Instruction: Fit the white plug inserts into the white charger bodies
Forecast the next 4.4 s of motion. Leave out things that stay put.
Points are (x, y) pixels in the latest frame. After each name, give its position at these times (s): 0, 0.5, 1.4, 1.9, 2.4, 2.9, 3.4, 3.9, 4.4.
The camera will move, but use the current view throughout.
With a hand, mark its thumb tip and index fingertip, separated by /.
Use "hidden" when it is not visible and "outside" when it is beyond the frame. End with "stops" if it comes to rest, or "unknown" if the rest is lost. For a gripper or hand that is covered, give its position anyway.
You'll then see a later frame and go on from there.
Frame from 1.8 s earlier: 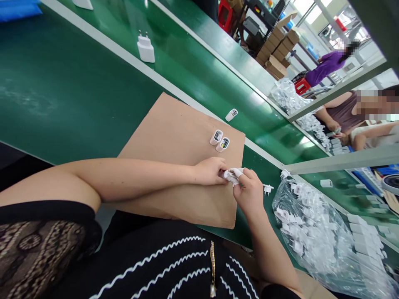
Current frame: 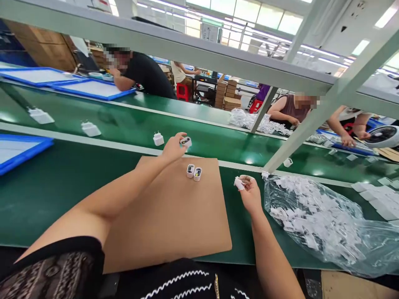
white charger body: (185, 142) (211, 197) (209, 195) (213, 193) (200, 146) (205, 150) stops
white charger body: (287, 162) (287, 162) (287, 162) (287, 162) (287, 162) (287, 162) (248, 157) (244, 157) (212, 196)
white plug insert: (238, 182) (226, 188) (219, 197) (214, 193) (183, 142) (170, 140) (158, 137) stops
white plug insert: (265, 175) (265, 175) (265, 175) (265, 175) (251, 179) (238, 179) (238, 184) (248, 176) (225, 185)
left hand: (187, 149)/(187, 137) (214, 204)/(218, 190) (215, 203)/(214, 199) (214, 198)/(215, 193) (192, 145)/(186, 144) (204, 136)/(196, 124) (241, 163)/(244, 153) (238, 164)/(239, 154) (220, 208)/(210, 192)
right hand: (237, 181)/(239, 176) (225, 188)/(227, 182) (223, 198)/(212, 192) (245, 175)/(251, 166) (251, 182)/(254, 176) (240, 183)/(239, 179) (239, 189)/(239, 184) (247, 173)/(246, 172) (224, 185)/(224, 181)

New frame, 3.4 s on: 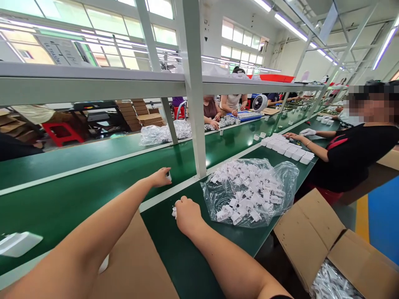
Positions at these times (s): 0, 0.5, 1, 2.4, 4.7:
white charger body: (168, 175) (161, 180) (166, 240) (140, 261) hidden
white plug insert: (175, 212) (174, 199) (113, 263) outside hidden
left hand: (171, 183)/(171, 169) (157, 194)/(152, 181) (153, 274)/(130, 264) (130, 279)/(127, 272) (88, 287)/(84, 244)
right hand: (179, 216)/(177, 210) (173, 196)/(174, 193) (137, 245)/(141, 233) (136, 264)/(115, 272) unknown

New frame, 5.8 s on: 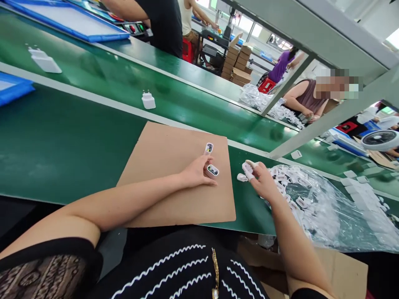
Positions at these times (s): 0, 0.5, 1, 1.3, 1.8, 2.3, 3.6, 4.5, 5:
white charger body: (212, 171) (208, 167) (207, 165) (203, 164) (201, 164) (208, 171) (136, 104) stops
white charger body: (208, 149) (208, 149) (208, 149) (208, 149) (208, 149) (208, 149) (213, 164) stops
white plug insert: (247, 169) (213, 161) (201, 153) (192, 155) (193, 157) (208, 170) (134, 99) stops
white plug insert: (242, 178) (220, 183) (220, 183) (220, 183) (220, 183) (220, 183) (226, 163) (214, 164) (212, 164)
left hand: (216, 183)/(213, 164) (214, 175)/(213, 170) (215, 175)/(215, 170) (215, 175)/(212, 173) (215, 175)/(212, 174) (215, 175)/(210, 172) (215, 167)/(219, 159) (218, 172)/(212, 171) (217, 172)/(212, 171)
right hand: (249, 174)/(245, 164) (224, 167)/(222, 159) (221, 165)/(220, 158) (219, 168)/(210, 162) (220, 169)/(213, 171) (218, 171)/(225, 155) (229, 166)/(226, 160) (225, 168)/(214, 162) (225, 167)/(215, 162)

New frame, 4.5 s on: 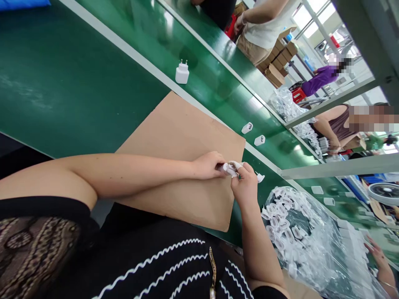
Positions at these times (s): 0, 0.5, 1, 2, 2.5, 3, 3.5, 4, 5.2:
white charger body: (224, 168) (225, 168) (224, 167) (231, 152) (228, 88) (227, 92) stops
white charger body: (247, 128) (247, 128) (247, 128) (247, 128) (247, 128) (233, 109) (233, 161) (214, 154) (214, 154)
white charger body: (259, 140) (259, 140) (259, 140) (259, 140) (259, 140) (247, 115) (237, 175) (216, 160) (216, 160)
white charger body: hidden hidden hidden hidden hidden hidden (328, 188) (328, 188) (279, 164)
white charger body: hidden hidden hidden hidden (342, 202) (342, 202) (342, 202) (342, 202) (283, 165)
white plug insert: (229, 169) (229, 169) (228, 167) (233, 151) (227, 83) (221, 86) stops
white plug insert: (260, 178) (260, 178) (260, 178) (260, 178) (255, 174) (251, 171) (263, 174) stops
left hand: (228, 176)/(222, 173) (227, 176)/(222, 173) (227, 176)/(222, 173) (227, 151)/(226, 145) (223, 96)/(207, 74) (231, 115)/(226, 110) (234, 176)/(233, 173) (256, 166)/(271, 152) (272, 167)/(276, 166)
right hand: (237, 176)/(228, 165) (238, 175)/(229, 166) (238, 174)/(230, 164) (244, 173)/(256, 164) (252, 175)/(256, 168) (245, 168)/(250, 165) (261, 173)/(258, 168) stops

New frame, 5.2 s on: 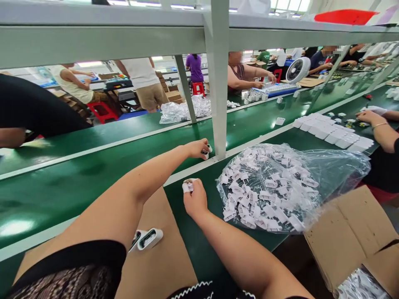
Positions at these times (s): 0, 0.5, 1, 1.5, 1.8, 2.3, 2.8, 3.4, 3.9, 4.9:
white charger body: (204, 154) (173, 245) (156, 239) (144, 243) (148, 245) (139, 253) (142, 250) (114, 183) (84, 206) (84, 206)
white charger body: (209, 149) (176, 226) (152, 222) (152, 222) (152, 222) (152, 222) (152, 222) (152, 222) (151, 226) (150, 248)
white plug insert: (188, 187) (190, 181) (157, 218) (133, 240) (124, 257) (116, 265) (132, 256) (113, 180) (78, 201) (78, 201)
white plug insert: hidden hidden hidden hidden hidden hidden hidden (219, 220) (185, 217) (175, 217)
left hand: (205, 160)/(209, 154) (173, 248)/(177, 235) (160, 247)/(158, 231) (150, 251)/(147, 236) (156, 251)/(157, 237) (152, 251)/(156, 238) (154, 252)/(157, 240) (124, 186)/(120, 185) (142, 235)/(158, 206) (154, 249)/(158, 225)
right hand: (186, 185)/(184, 185) (191, 178)/(192, 177) (160, 209)/(170, 196) (149, 233)/(154, 219) (154, 238)/(147, 233) (152, 240)/(142, 242) (156, 241)/(149, 240) (228, 215)/(224, 210) (182, 223)/(186, 209) (165, 224)/(171, 210)

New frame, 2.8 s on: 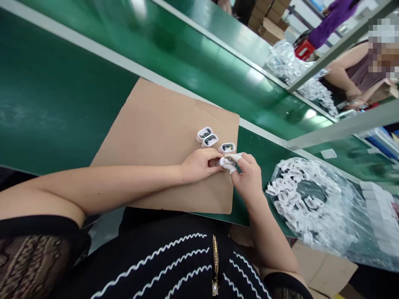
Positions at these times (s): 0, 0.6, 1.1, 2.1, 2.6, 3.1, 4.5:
white charger body: (224, 162) (224, 91) (211, 93) stops
white charger body: (228, 148) (228, 148) (226, 150) (224, 165) (212, 160) (210, 161) (97, 26)
white plug insert: (228, 162) (227, 89) (212, 85) stops
white plug insert: hidden (278, 200) (263, 173) (244, 162) (219, 159) (218, 160) (89, 12)
left hand: (224, 168)/(226, 163) (223, 100)/(218, 96) (220, 150)/(241, 142) (224, 167)/(236, 155) (222, 168)/(225, 158) (221, 168)/(225, 149) (203, 141)/(208, 127)
right hand: (229, 164)/(225, 158) (267, 192)/(265, 186) (263, 173)/(263, 165) (244, 160)/(246, 153) (228, 164)/(221, 153) (226, 165)/(219, 161) (267, 173)/(279, 164)

